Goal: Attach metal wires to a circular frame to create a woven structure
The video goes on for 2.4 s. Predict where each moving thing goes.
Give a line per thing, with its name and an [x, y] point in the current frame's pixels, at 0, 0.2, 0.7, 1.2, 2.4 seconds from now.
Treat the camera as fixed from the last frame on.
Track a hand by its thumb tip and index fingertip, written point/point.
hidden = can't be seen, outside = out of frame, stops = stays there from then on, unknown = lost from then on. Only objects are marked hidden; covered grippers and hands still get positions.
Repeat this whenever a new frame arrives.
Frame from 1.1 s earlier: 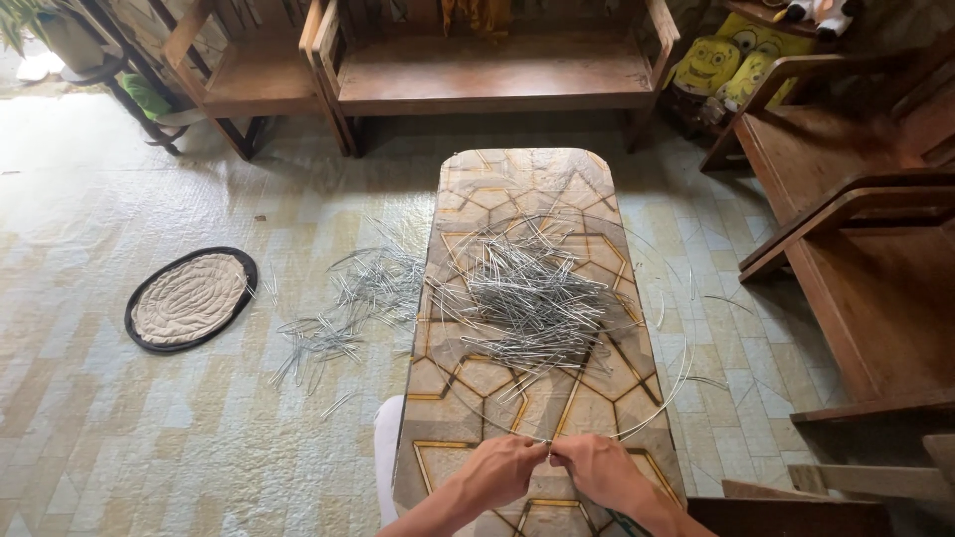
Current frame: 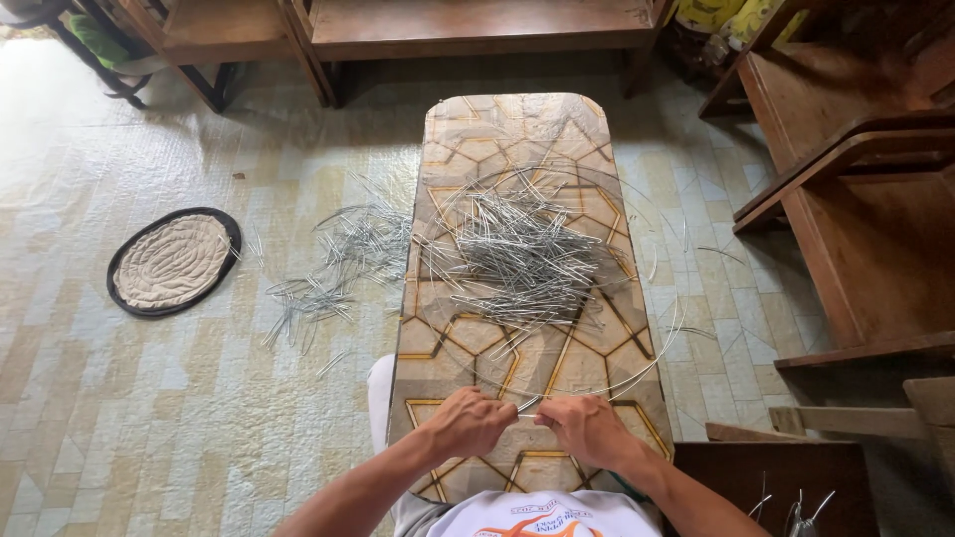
left hand: [502, 418]/[501, 424] [501, 414]/[500, 420] [518, 419]/[519, 406] [529, 410]/[526, 411] [539, 408]/[537, 393]
right hand: [538, 418]/[552, 425] [537, 422]/[545, 415] [553, 415]/[553, 418] [541, 408]/[548, 399] [552, 403]/[572, 413]

